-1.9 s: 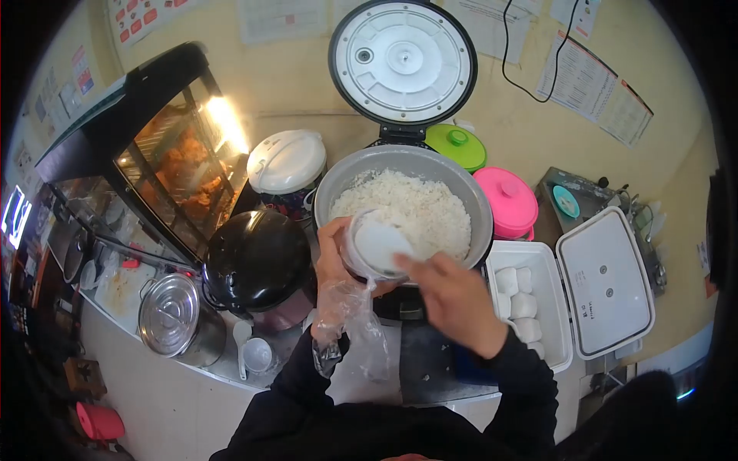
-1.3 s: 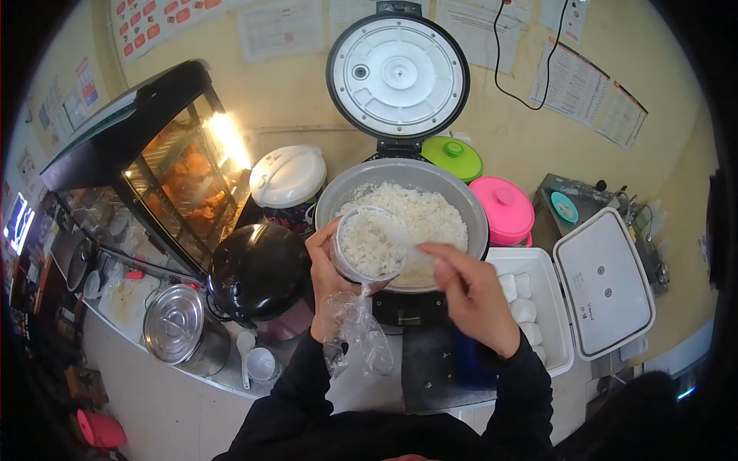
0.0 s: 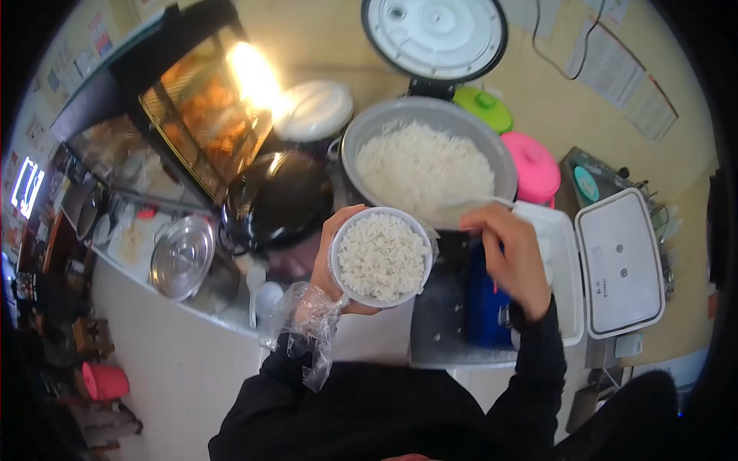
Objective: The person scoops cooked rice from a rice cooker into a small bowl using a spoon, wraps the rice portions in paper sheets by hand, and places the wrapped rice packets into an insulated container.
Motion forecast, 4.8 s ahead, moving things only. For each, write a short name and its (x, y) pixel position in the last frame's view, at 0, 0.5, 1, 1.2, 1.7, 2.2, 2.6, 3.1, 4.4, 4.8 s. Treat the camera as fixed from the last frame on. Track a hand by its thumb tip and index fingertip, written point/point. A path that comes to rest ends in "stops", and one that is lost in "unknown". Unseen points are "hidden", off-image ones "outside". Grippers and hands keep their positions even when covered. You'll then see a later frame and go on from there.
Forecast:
white plastic rice paddle: (458, 210) (474, 199) stops
small plastic bowl: (381, 257) (378, 300) (363, 306) (417, 313) (437, 335) stops
white paper rice wrapper: (375, 337) (375, 337) (375, 337) (375, 337) (327, 322) (338, 333) (342, 336) (340, 331) (339, 333) (346, 330)
left hand: (400, 316)/(361, 223) (345, 361)/(344, 335) (336, 363)/(342, 355) (339, 360)/(339, 356) (328, 339)/(328, 331) (321, 339)/(320, 343) (320, 313)/(313, 331) (348, 297)/(349, 287) (333, 332)/(336, 331) (348, 318)/(351, 304)
right hand: (479, 226)/(466, 221) (375, 308)/(386, 284) (353, 314)/(370, 288) (404, 322)/(430, 301) (358, 353)/(348, 337) (409, 347)/(410, 345) (362, 352)/(352, 338) (360, 325)/(362, 307) (383, 347)/(382, 339) (385, 325)/(387, 314)

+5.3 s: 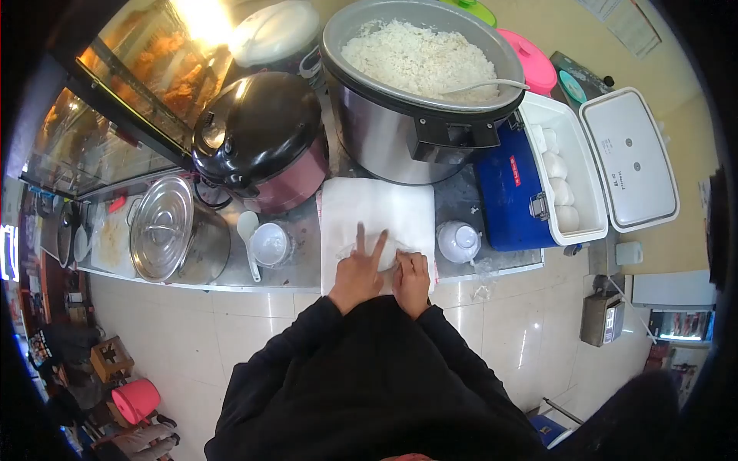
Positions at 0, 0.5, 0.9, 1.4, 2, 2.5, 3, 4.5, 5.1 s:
white plastic rice paddle: (482, 84) (482, 84) (482, 84) (482, 84) (482, 84) (482, 84) (482, 84) hidden (398, 77)
small plastic bowl: (458, 241) (458, 241) (458, 241) (458, 241) (458, 241) (458, 241) (458, 241) (316, 231) (310, 176)
white paper rice wrapper: (382, 252) (412, 235) (510, 220) (575, 182) (537, 123) (523, 130) (513, 138) hidden hidden
left hand: (377, 273)/(380, 235) (405, 261)/(419, 225) (503, 225)/(493, 183) (576, 200)/(569, 163) (555, 205)/(558, 184) (550, 203)/(550, 192) (546, 238)/(550, 198) (336, 276)/(300, 230) (332, 182)/(287, 148)
right hand: (402, 269)/(398, 255) (412, 257)/(433, 225) (482, 239)/(519, 207) (562, 215)/(581, 164) (536, 122)/(541, 109) (521, 136)/(520, 116) (511, 142)/(514, 142) (408, 38)/(397, 33) (423, 80)/(405, 78)

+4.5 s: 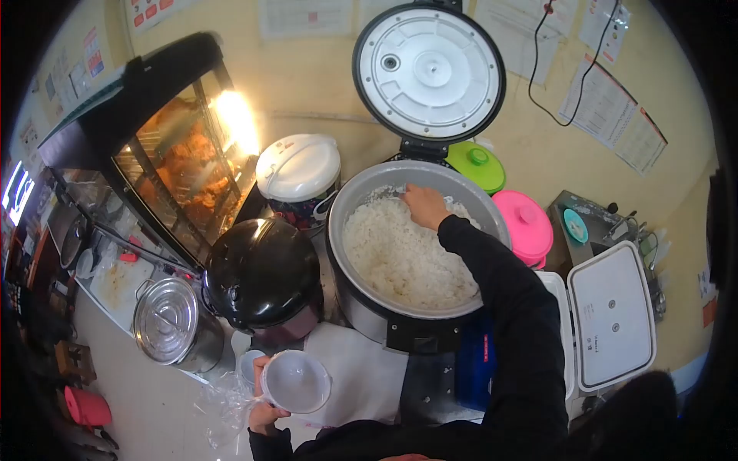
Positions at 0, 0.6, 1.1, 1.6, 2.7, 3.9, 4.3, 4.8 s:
white plastic rice paddle: hidden (394, 256) (396, 270) (408, 203) (395, 204) (415, 232) (434, 214) (425, 246)
small plastic bowl: (295, 381) (298, 342) (306, 233) (389, 216) (307, 231) (407, 228) (405, 237) (408, 250)
left hand: (304, 419)/(283, 374) (314, 354)/(284, 309) (316, 282)/(281, 218) (401, 253)/(372, 190) (295, 234)/(276, 203) (429, 258)/(385, 200) (425, 269)/(380, 209) (420, 282)/(381, 220)
right hand: (415, 205)/(406, 197) (416, 262)/(401, 256) (415, 277)/(422, 272) (450, 208)/(423, 185) (415, 202)/(405, 195) (464, 279)/(432, 237) (476, 241)/(462, 219) (471, 264)/(454, 254)

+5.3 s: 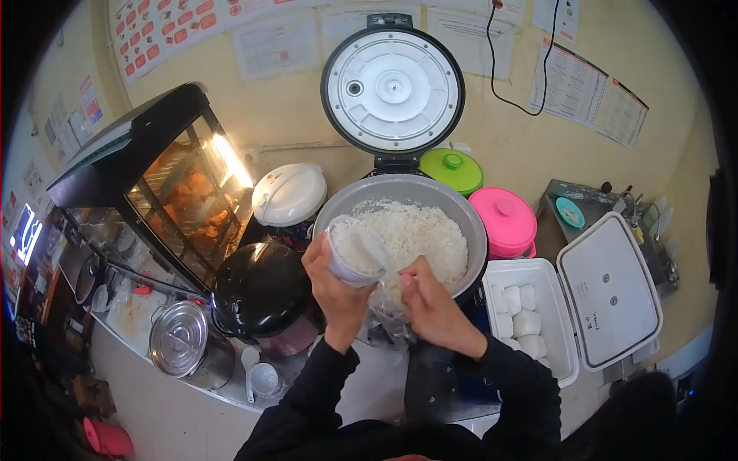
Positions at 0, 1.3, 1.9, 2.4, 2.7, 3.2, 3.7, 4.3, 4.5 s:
white plastic rice paddle: (375, 251) (450, 267) stops
small plastic bowl: (355, 250) (348, 387) (431, 390) (436, 395) stops
white paper rice wrapper: (374, 384) (374, 384) (374, 384) (357, 389) (361, 403) (361, 397) (363, 394) (359, 397) (365, 399)
left hand: (375, 266)/(328, 240) (344, 439)/(338, 416) (333, 435)/(336, 430) (325, 413)/(322, 398) (318, 423)/(328, 411) (319, 401)/(322, 412) (339, 372)/(336, 361) (345, 425)/(355, 414) (345, 426)/(354, 416)
right hand: (402, 281)/(404, 279) (346, 402)/(346, 374) (421, 403)/(441, 379) (353, 430)/(337, 419) (373, 449)/(358, 440) (400, 410)/(400, 407) (361, 415)/(350, 405) (364, 399)/(356, 391) (368, 419)/(354, 405)

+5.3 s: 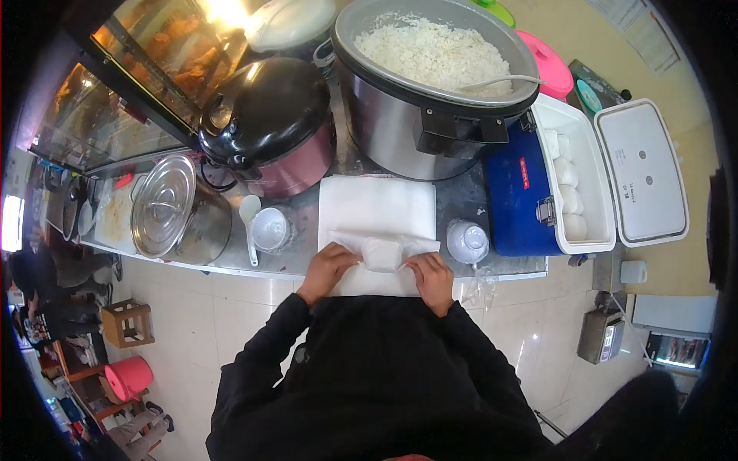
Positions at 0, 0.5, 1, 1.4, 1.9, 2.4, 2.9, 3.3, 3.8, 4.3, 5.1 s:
white paper rice wrapper: (383, 252) (386, 243) (386, 247) (400, 236) (519, 227) (591, 182) (553, 111) (535, 123) (523, 131) (524, 132) (533, 134)
left hand: (353, 269)/(357, 258) (363, 235)/(370, 225) (388, 268)/(396, 229) (402, 258)/(412, 219) (524, 253)/(517, 186) (597, 190)/(587, 158) (546, 158)/(521, 128) (547, 177)/(549, 150) (572, 214)/(562, 199) (569, 149)/(572, 143) (534, 148)/(544, 128)
right hand: (412, 267)/(411, 257) (409, 243)/(410, 231) (403, 270)/(401, 248) (412, 258)/(420, 231) (504, 244)/(542, 209) (593, 202)/(600, 163) (559, 119)/(564, 98) (539, 130)/(543, 112) (524, 132)/(525, 118) (524, 136)/(519, 121) (538, 154)/(533, 129)

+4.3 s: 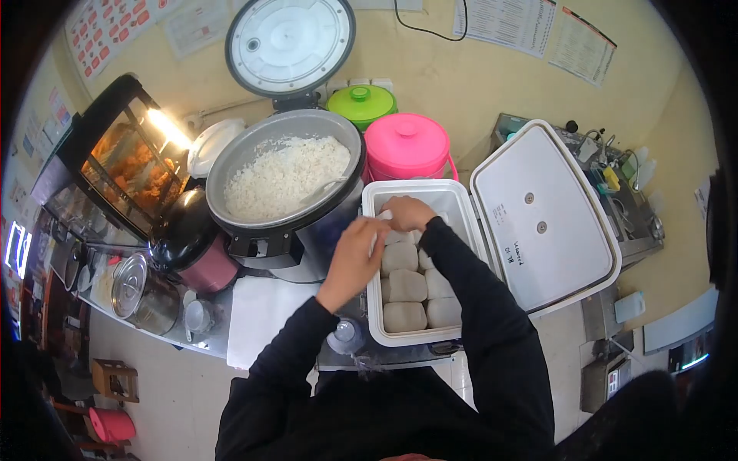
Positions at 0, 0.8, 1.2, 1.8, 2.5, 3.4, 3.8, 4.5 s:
white paper rice wrapper: (391, 222) (400, 222) (401, 217) (384, 195) (396, 206) hidden hidden (400, 233)
left hand: (383, 237)/(389, 228) (395, 237)/(406, 214) (407, 233)/(408, 203) (395, 202)/(392, 183) (404, 216)/(410, 201) (398, 230)/(398, 229) (396, 229)/(396, 226) (392, 244)/(399, 235)
right hand: (380, 228)/(382, 213) (402, 242)/(402, 216) (405, 239)/(408, 212) (383, 220)/(401, 205) (397, 224)/(409, 198) (408, 230)/(405, 216) (407, 230)/(407, 219) (433, 230)/(430, 220)

